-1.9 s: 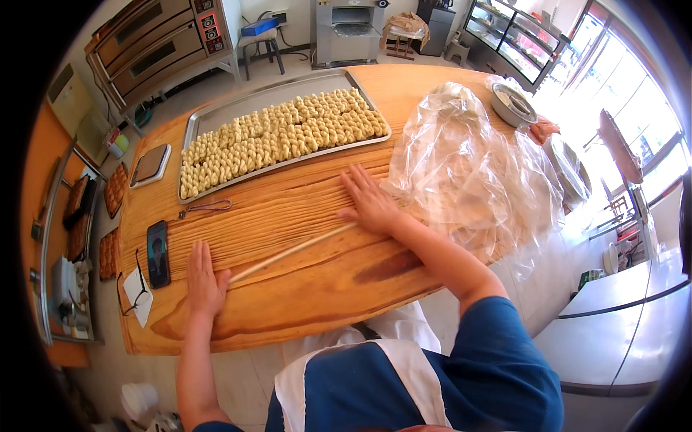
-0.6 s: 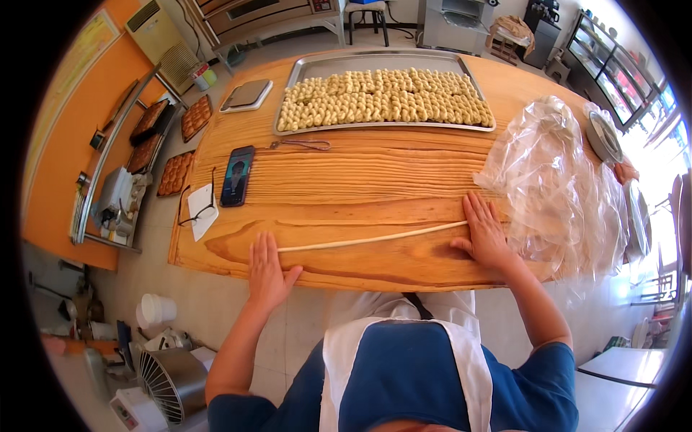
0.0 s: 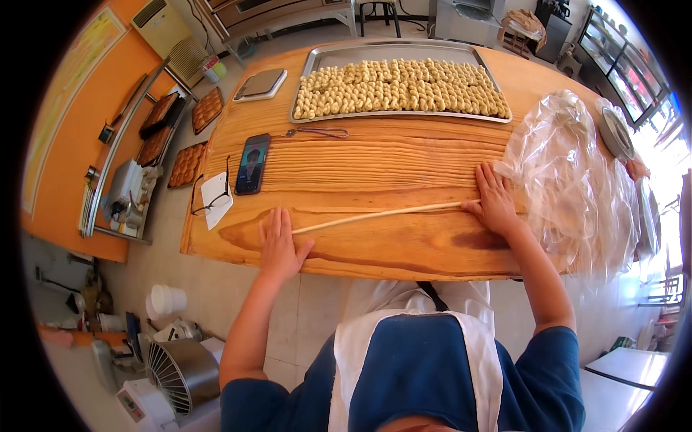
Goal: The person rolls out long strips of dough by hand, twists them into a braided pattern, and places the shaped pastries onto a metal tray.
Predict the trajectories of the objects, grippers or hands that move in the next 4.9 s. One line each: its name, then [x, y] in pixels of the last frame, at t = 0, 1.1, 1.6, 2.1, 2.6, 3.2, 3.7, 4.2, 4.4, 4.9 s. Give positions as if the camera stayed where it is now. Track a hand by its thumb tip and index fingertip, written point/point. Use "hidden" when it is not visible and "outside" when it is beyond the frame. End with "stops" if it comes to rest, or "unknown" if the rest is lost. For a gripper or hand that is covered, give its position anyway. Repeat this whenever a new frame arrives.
strip of pale dough: [383, 214] [401, 208] [433, 206] [447, 204] [446, 204] [400, 178] [394, 193] [414, 230] [405, 193] [389, 183]
left hand: [312, 243]/[282, 210] [414, 251]/[401, 210] [414, 257]/[408, 218] [402, 237]/[403, 213] [402, 210]/[398, 204] [346, 210]/[343, 197] [349, 212]/[347, 199] [359, 218]/[359, 204] [345, 205]/[343, 194] [342, 206]/[338, 192]

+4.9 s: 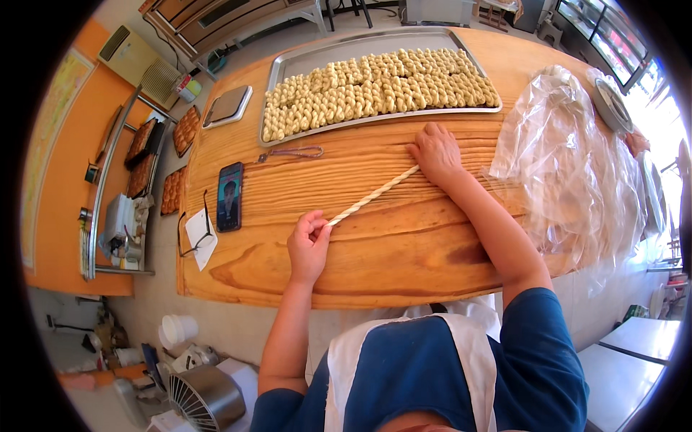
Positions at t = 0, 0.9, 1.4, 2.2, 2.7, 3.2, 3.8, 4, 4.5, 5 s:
strip of pale dough: [373, 195] [386, 202] [394, 210] [428, 231] [412, 241] [417, 238] [420, 246] [424, 253] [423, 249] [431, 239]
left hand: [327, 227]/[320, 213] [328, 228]/[322, 213] [331, 226]/[324, 210] [335, 244]/[336, 236] [380, 220]/[384, 215] [412, 236]/[419, 225] [413, 245]/[415, 232] [417, 248]/[422, 238] [412, 246]/[410, 238] [394, 253]/[412, 243]
right hand: [409, 147]/[421, 145] [447, 181]/[453, 176] [459, 208]/[458, 187] [502, 196]/[503, 190] [440, 229]/[441, 224] [427, 247]/[425, 235] [429, 250]/[433, 241] [428, 242]/[430, 234] [429, 248]/[432, 242] [456, 229]/[458, 216]

